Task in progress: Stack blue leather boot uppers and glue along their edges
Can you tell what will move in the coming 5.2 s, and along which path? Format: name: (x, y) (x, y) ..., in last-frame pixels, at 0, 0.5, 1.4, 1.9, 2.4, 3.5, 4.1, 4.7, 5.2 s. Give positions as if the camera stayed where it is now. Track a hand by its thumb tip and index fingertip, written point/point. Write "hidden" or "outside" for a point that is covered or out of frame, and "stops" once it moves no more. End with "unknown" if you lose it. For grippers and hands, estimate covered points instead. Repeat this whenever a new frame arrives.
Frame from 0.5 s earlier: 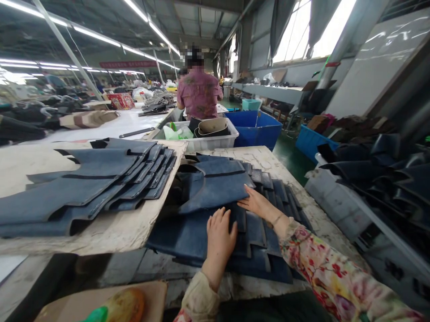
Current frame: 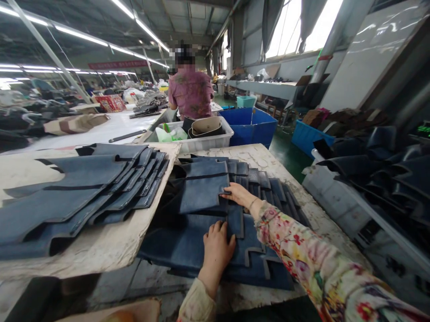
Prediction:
blue leather boot upper: (202, 185) (199, 187) (200, 185) (199, 174) (202, 178) (205, 175) stops
right hand: (225, 190)/(224, 186) (216, 189)/(217, 190) (215, 177)/(215, 179) (216, 161)/(215, 161) (215, 162)/(214, 160) (228, 166)/(230, 158) (220, 189)/(218, 192) (230, 209)/(232, 213) (233, 227)/(231, 221)

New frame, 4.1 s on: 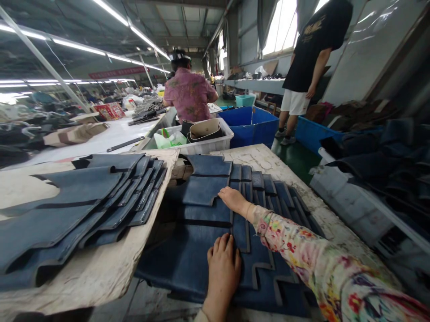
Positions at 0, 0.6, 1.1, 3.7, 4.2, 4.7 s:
left hand: (233, 250)/(234, 237) (235, 250)/(235, 237) (235, 249)/(235, 237) (237, 271)/(235, 255) (236, 270)/(231, 249) (211, 231)/(216, 225)
right hand: (221, 197)/(219, 200) (233, 218)/(235, 222) (237, 240)/(235, 233) unknown

